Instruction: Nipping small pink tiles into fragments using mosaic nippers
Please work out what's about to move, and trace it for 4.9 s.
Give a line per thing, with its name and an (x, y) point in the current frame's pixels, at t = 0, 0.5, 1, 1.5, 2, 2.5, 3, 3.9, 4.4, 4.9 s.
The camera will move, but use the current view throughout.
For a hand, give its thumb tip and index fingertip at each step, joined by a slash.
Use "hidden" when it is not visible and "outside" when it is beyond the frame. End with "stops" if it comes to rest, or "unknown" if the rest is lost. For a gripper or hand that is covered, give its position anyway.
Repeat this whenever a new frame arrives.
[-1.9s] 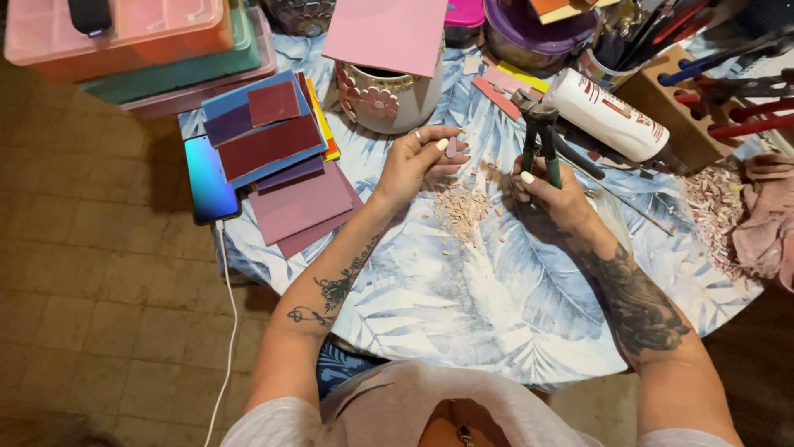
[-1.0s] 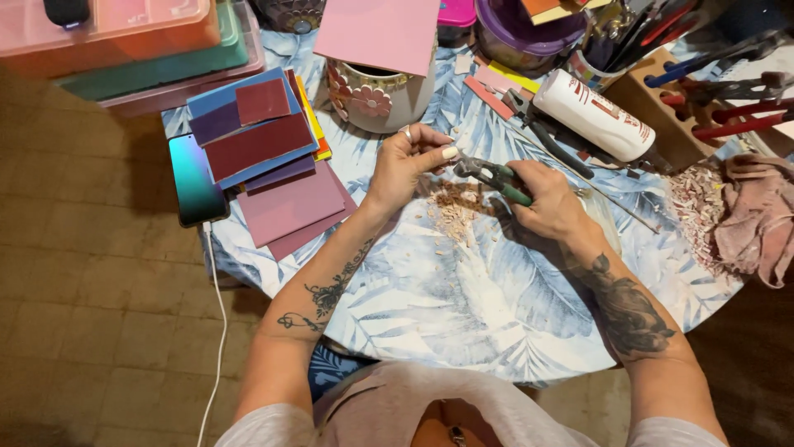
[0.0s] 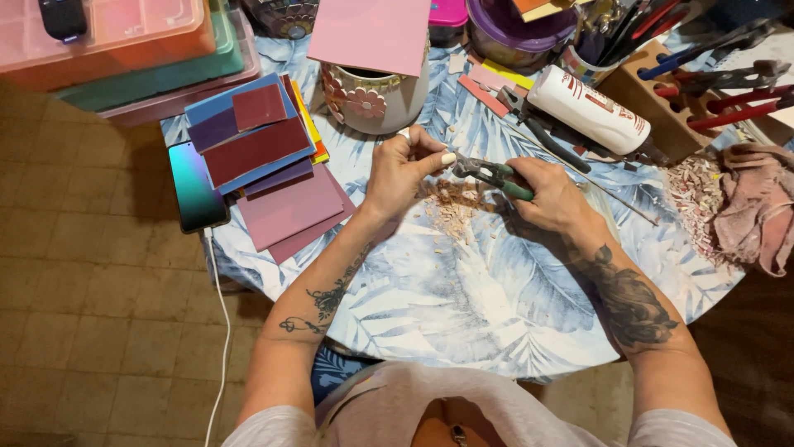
green-handled mosaic nippers: (490, 174) (492, 174) (492, 175) (493, 173) (493, 173) (518, 139) (508, 127) (494, 155) (499, 150) (525, 119)
small pink petal-shaped tile: (453, 161) (455, 161) (456, 162) (457, 162) (457, 161) (448, 151) (441, 145) (442, 144) stops
left hand: (453, 159)/(446, 149) (455, 160)/(447, 150) (455, 160)/(448, 152) (455, 159)/(449, 153) (456, 158)/(448, 152) (444, 145)/(439, 138) (436, 139)/(436, 125) (442, 150)/(440, 133) (444, 162)/(445, 124) (441, 157)/(442, 125)
right hand: (513, 195)/(505, 170) (511, 192)/(503, 165) (511, 193)/(507, 170) (508, 192)/(506, 164) (512, 196)/(513, 175) (522, 173)/(522, 173) (515, 167)/(527, 155) (527, 169)/(507, 182) (529, 169)/(515, 159) (552, 142)/(518, 138)

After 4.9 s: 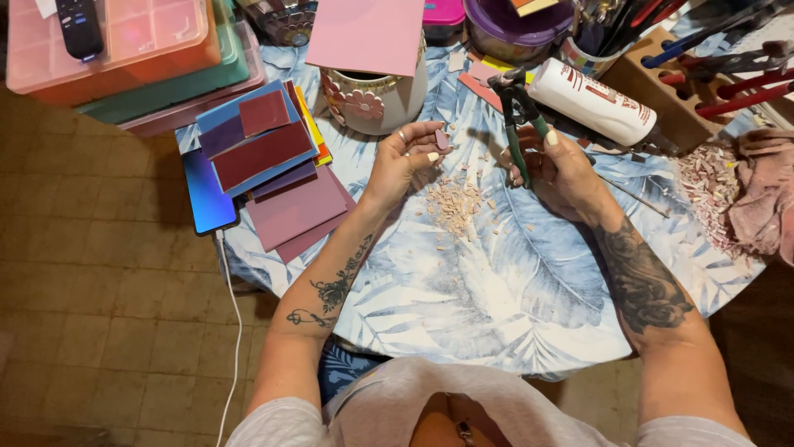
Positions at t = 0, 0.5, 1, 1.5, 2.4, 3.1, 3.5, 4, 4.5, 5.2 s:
green-handled mosaic nippers: (519, 114) (500, 158) (493, 167) (492, 167) (494, 169) (494, 169) (519, 135) stops
small pink petal-shaped tile: (442, 139) (446, 145) (454, 150) (453, 150) (451, 152) (450, 152) (451, 145) (442, 149) (439, 151) (441, 156)
left hand: (436, 155)/(437, 124) (442, 150)/(443, 130) (451, 152)/(452, 135) (452, 152)/(452, 136) (451, 156)/(453, 139) (451, 155)/(451, 138) (445, 146)/(438, 141) (447, 155)/(446, 138) (442, 165)/(444, 138) (436, 173)/(452, 142)
right hand: (546, 136)/(513, 133) (527, 179)/(519, 147) (519, 188)/(512, 157) (515, 186)/(510, 160) (516, 186)/(509, 161) (511, 187)/(509, 164) (519, 177)/(518, 165) (512, 161)/(517, 176) (514, 164)/(520, 177) (512, 164)/(515, 174)

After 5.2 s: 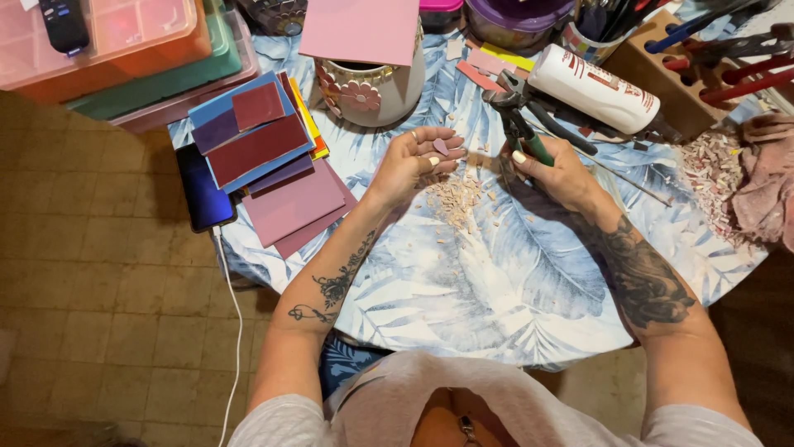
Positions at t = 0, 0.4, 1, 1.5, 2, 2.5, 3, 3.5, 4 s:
green-handled mosaic nippers: (516, 118) (520, 161) (527, 174) (524, 175) stops
small pink petal-shaped tile: (440, 147) (448, 153) (449, 153) (353, 214) (369, 264) (363, 242) (361, 226) (364, 232) (358, 231)
left hand: (435, 164)/(451, 132) (443, 164)/(460, 141) (449, 153)/(462, 139) (350, 223)/(352, 204) (372, 274)/(356, 257) (329, 259)/(325, 242) (330, 242)/(328, 218) (337, 250)/(344, 231) (350, 267)/(329, 234)
right hand: (512, 153)/(515, 163) (531, 190)/(559, 164) (523, 214)/(561, 176) (505, 220)/(548, 180) (387, 271)/(387, 253) (367, 250)/(371, 239) (368, 230)/(368, 220) (372, 233)/(368, 226) (364, 231)/(362, 223)

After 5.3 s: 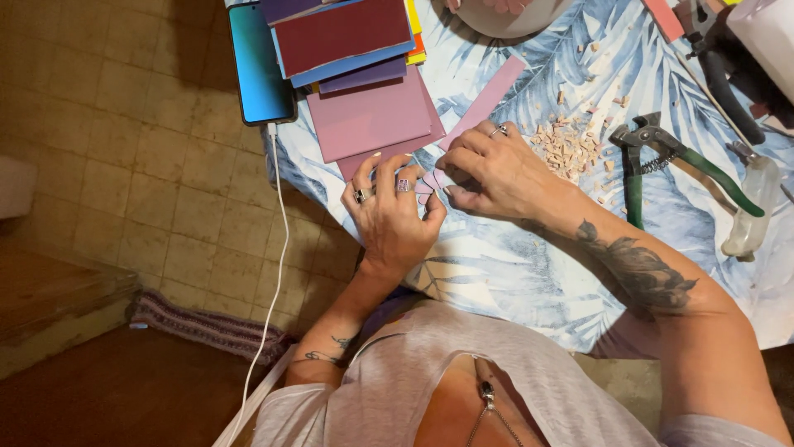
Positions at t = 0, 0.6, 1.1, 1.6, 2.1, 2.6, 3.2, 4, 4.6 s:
small pink petal-shaped tile: (435, 202) (435, 202) (435, 202) (434, 213) (436, 211) (452, 189) (454, 187) (448, 183) (447, 182)
left hand: (429, 200)/(420, 178) (422, 212)/(412, 184) (408, 215)/(408, 194) (409, 217)/(410, 202) (417, 218)/(418, 207) (419, 221)/(417, 213) (415, 217)/(411, 207) stops
right hand: (448, 189)/(445, 164) (450, 194)/(451, 169) (443, 214)/(448, 198) (444, 218)/(449, 208) (443, 225)/(452, 207) (471, 213)/(466, 192) (459, 196)/(465, 177) (456, 188)/(458, 170) (455, 187)/(457, 169)

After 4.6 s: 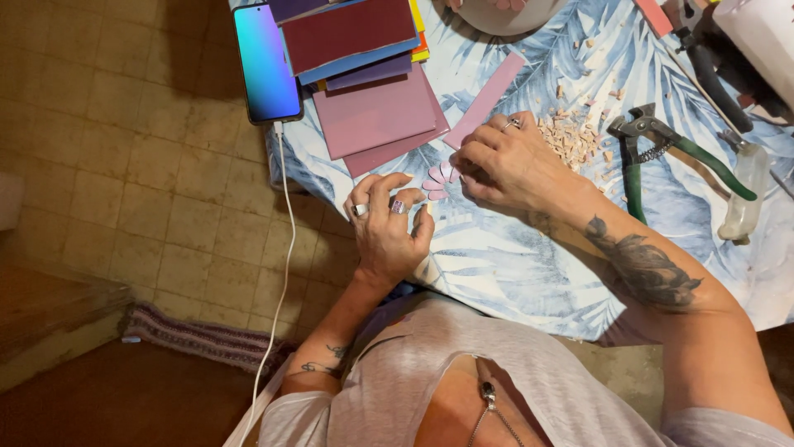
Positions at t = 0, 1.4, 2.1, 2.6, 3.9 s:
small pink petal-shaped tile: (437, 195) (461, 212) (465, 183) stops
left hand: (422, 206)/(420, 201) (416, 204)/(415, 183) stops
right hand: (463, 179)/(465, 161) (461, 230)/(472, 192) (473, 193)/(475, 178) (470, 187)/(474, 169) (457, 190)/(471, 163)

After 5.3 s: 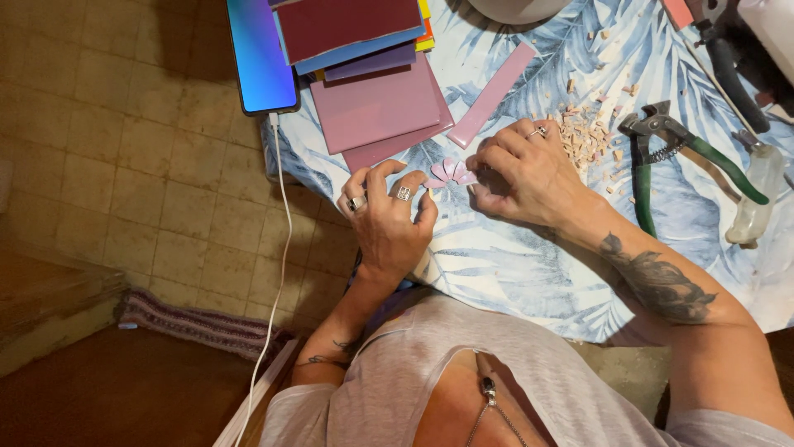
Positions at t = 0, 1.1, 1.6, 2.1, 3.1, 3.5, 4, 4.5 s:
left hand: (421, 196)/(421, 180) (421, 197)/(417, 176) (421, 196)/(415, 176) (430, 199)/(428, 164) (432, 200)/(429, 164) (426, 202)/(422, 165) (435, 214)/(520, 219) (503, 137)/(488, 105)
right hand: (471, 185)/(478, 166) (454, 183)/(468, 159) (456, 184)/(465, 157) (460, 187)/(472, 156) (475, 184)/(474, 163) (482, 184)/(481, 161) (494, 286)/(493, 225) (630, 204)/(670, 193)

